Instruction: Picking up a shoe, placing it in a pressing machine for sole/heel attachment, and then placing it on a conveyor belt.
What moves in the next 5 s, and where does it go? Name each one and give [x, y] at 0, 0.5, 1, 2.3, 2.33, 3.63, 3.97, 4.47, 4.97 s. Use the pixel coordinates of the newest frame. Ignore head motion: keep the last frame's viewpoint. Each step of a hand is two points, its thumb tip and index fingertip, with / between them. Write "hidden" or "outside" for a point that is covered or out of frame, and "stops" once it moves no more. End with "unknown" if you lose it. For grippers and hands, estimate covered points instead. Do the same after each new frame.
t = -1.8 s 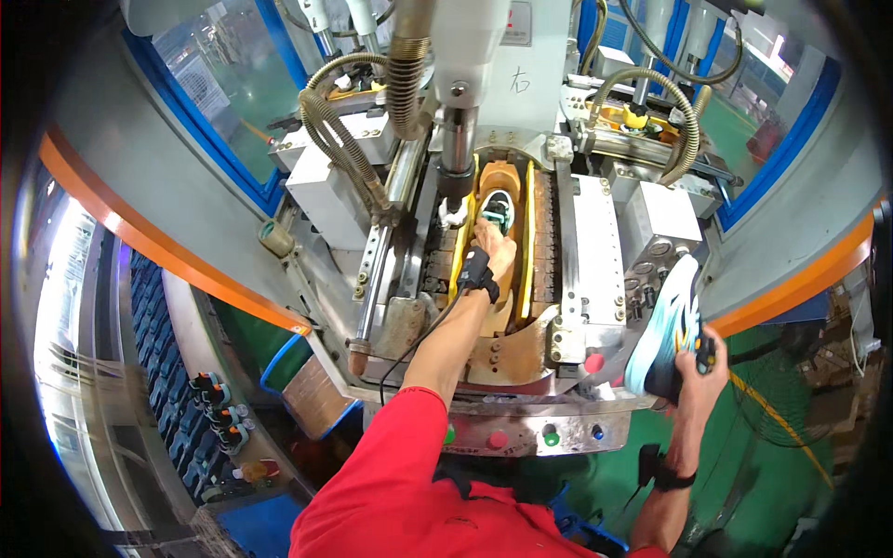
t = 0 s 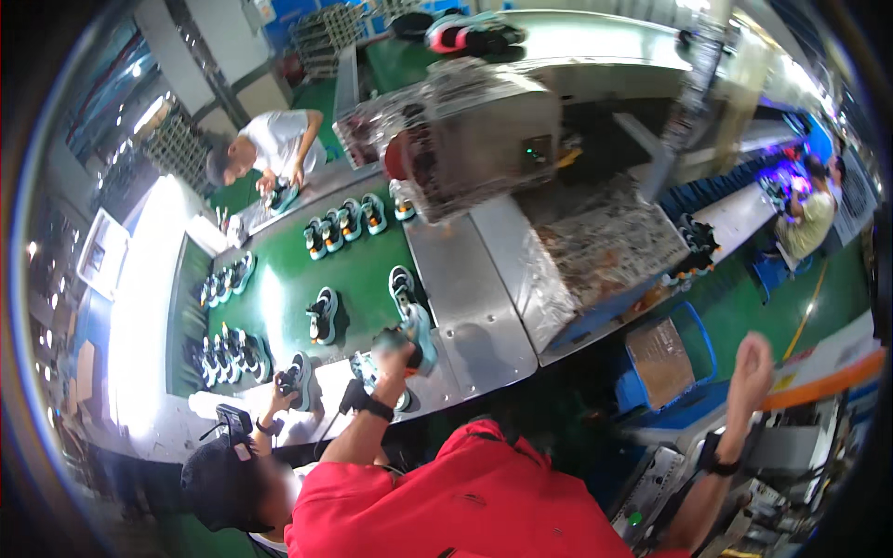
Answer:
black and mint sneaker: [412, 342] [370, 321] [385, 296] hidden hidden hidden hidden hidden hidden
black and mint sneaker: hidden hidden [497, 22] hidden hidden outside hidden hidden hidden
black and mint sneaker: hidden hidden hidden hidden hidden [744, 492] [715, 518] [705, 523] [697, 531]
left hand: [410, 346]/[408, 343] [386, 337]/[366, 333] [404, 317]/[382, 306] outside outside [705, 468]/[710, 452] [685, 485]/[689, 474] [672, 488]/[675, 480] [667, 493]/[670, 485]

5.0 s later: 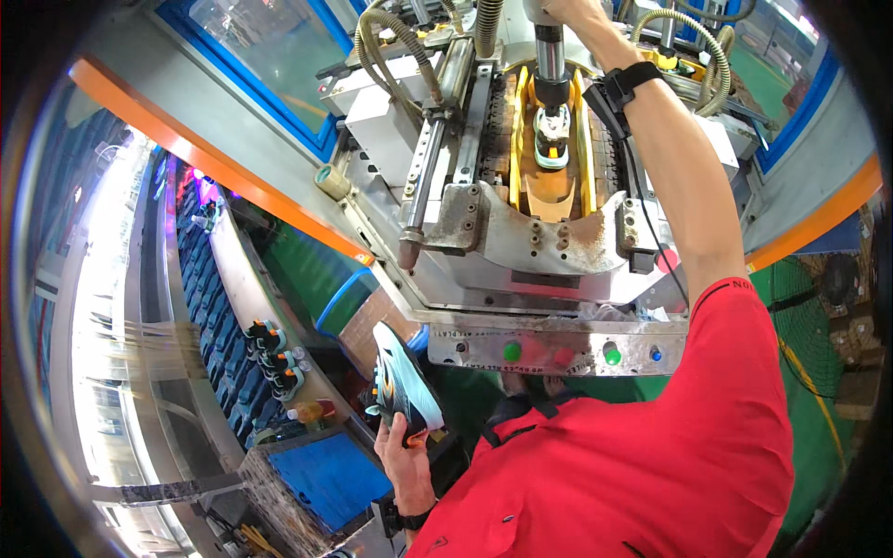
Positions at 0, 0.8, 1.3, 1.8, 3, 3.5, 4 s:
black and mint sneaker: [402, 385] outside outside outside hidden hidden hidden
black and mint sneaker: hidden hidden hidden outside outside [460, 427] [690, 213]
black and mint sneaker: hidden hidden hidden hidden hidden [552, 218] [546, 141]
left hand: [396, 418]/[395, 405] [445, 551]/[443, 545] outside outside outside/[285, 555] [461, 369]/[434, 326] [553, 163]/[521, 152]

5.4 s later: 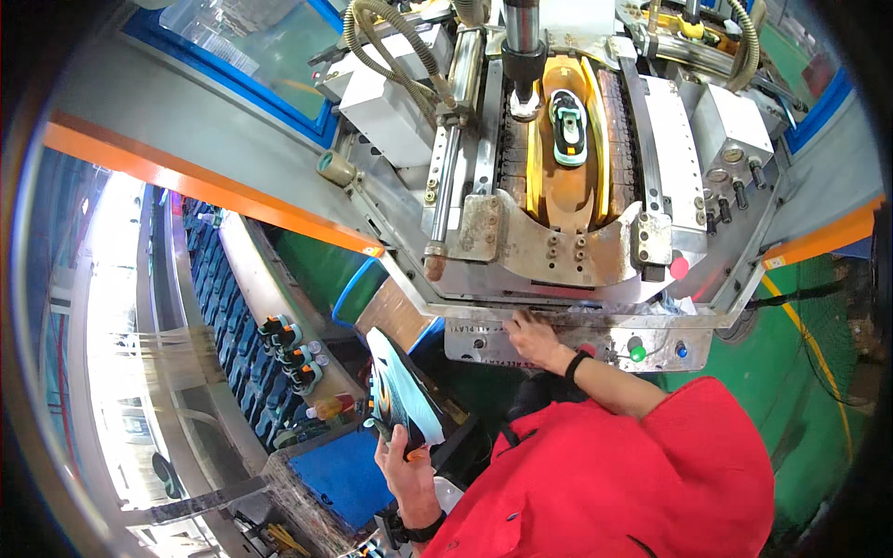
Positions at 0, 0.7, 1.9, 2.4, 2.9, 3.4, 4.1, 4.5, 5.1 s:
black and mint sneaker: [400, 395] [419, 397] outside outside stops
black and mint sneaker: hidden hidden [223, 551] [219, 549] outside outside [689, 273] [738, 237] [589, 147]
black and mint sneaker: hidden hidden hidden hidden hidden hidden [604, 169] [578, 134] [464, 324]
left hand: [401, 431]/[393, 419] [415, 417]/[412, 403] outside outside [416, 548]/[411, 546] outside [586, 218]/[565, 201] [589, 158]/[568, 147] [458, 367]/[453, 341]
right hand: [513, 337]/[508, 326] outside [183, 398]/[171, 390] [189, 512]/[176, 508] outside outside [691, 300]/[710, 255] [748, 258]/[766, 233] [592, 133]/[606, 121]

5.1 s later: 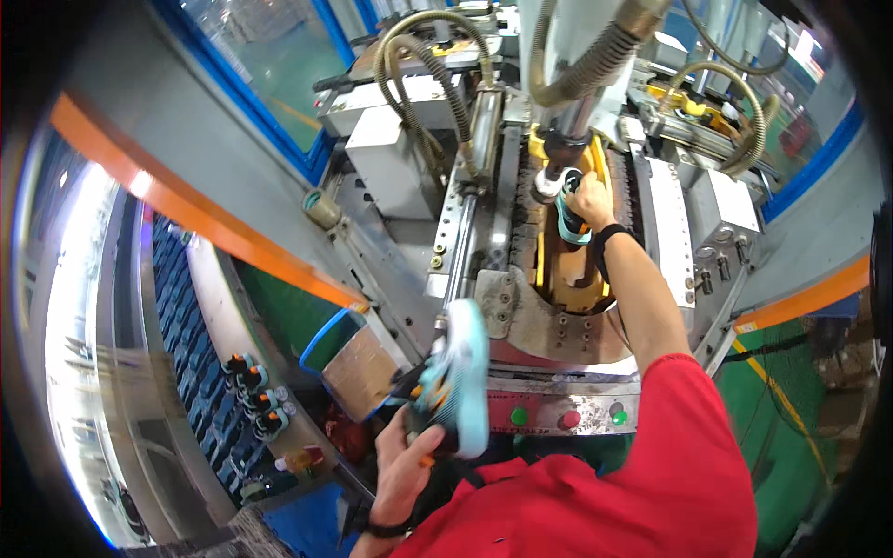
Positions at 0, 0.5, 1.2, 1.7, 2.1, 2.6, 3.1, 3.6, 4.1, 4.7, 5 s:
black and mint sneaker: hidden hidden hidden hidden hidden hidden hidden [674, 239] [598, 221] [411, 436] [420, 493]
black and mint sneaker: [573, 206] [568, 236] hidden hidden hidden hidden hidden hidden hidden hidden hidden
black and mint sneaker: [453, 381] [411, 505] outside outside outside hidden hidden hidden hidden hidden hidden
black and mint sneaker: hidden hidden outside outside outside hidden [537, 524] [744, 361] [743, 293] [600, 219] [596, 237]
left hand: [441, 425]/[434, 397] [429, 516]/[426, 501] outside outside outside outside [511, 525]/[503, 486] [678, 278]/[655, 262] [614, 228]/[602, 223] [405, 481]/[399, 456] [436, 511]/[429, 496]
right hand: [577, 193]/[590, 182] [520, 362]/[516, 355] [325, 444]/[314, 437] unknown

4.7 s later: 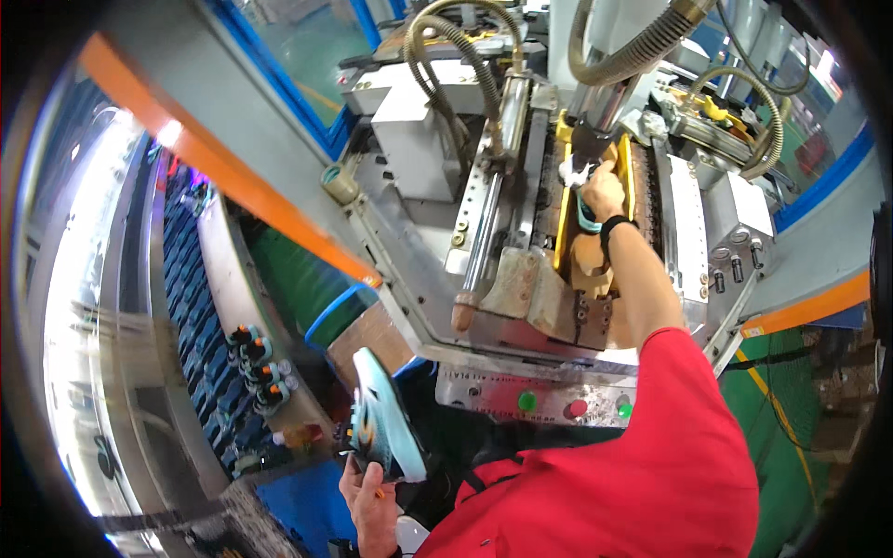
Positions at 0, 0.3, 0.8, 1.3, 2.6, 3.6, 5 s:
black and mint sneaker: [382, 418] [400, 471] [426, 551] outside outside stops
black and mint sneaker: hidden hidden hidden hidden hidden [720, 288] [387, 483]
black and mint sneaker: [592, 199] [584, 216] hidden hidden hidden hidden hidden
black and mint sneaker: hidden hidden hidden hidden hidden [676, 363] [606, 221]
left hand: [379, 466]/[375, 439] [414, 498]/[408, 483] outside/[437, 553] outside outside [637, 357]/[618, 327] [399, 506]/[390, 488]
right hand: [589, 179]/[607, 169] [555, 296]/[556, 289] [508, 348]/[502, 341] outside unknown

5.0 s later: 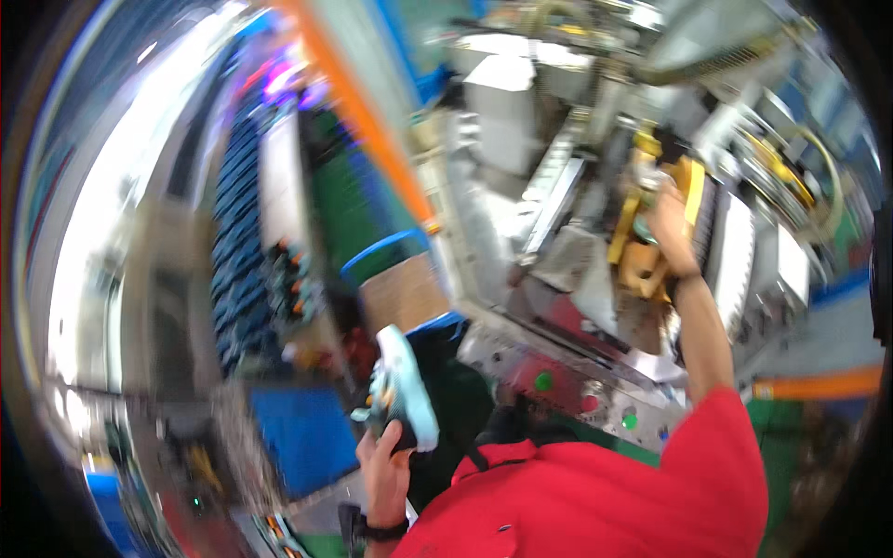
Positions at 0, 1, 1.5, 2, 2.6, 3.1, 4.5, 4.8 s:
black and mint sneaker: [398, 391] [358, 547] [345, 550] [352, 554] outside stops
black and mint sneaker: hidden hidden hidden hidden hidden [790, 440] [620, 381] [522, 466]
black and mint sneaker: hidden [96, 383] [96, 383] [120, 448] [199, 403] [528, 398] [701, 248] [705, 259]
left hand: [398, 427]/[393, 409] [364, 542]/[370, 541] [360, 539]/[360, 552] [366, 544]/[366, 557] [273, 537]/[283, 506] [497, 453]/[537, 424] [543, 444]/[531, 401] [503, 488]/[489, 463]
right hand: [644, 203]/[660, 183] [234, 350]/[224, 345] unknown

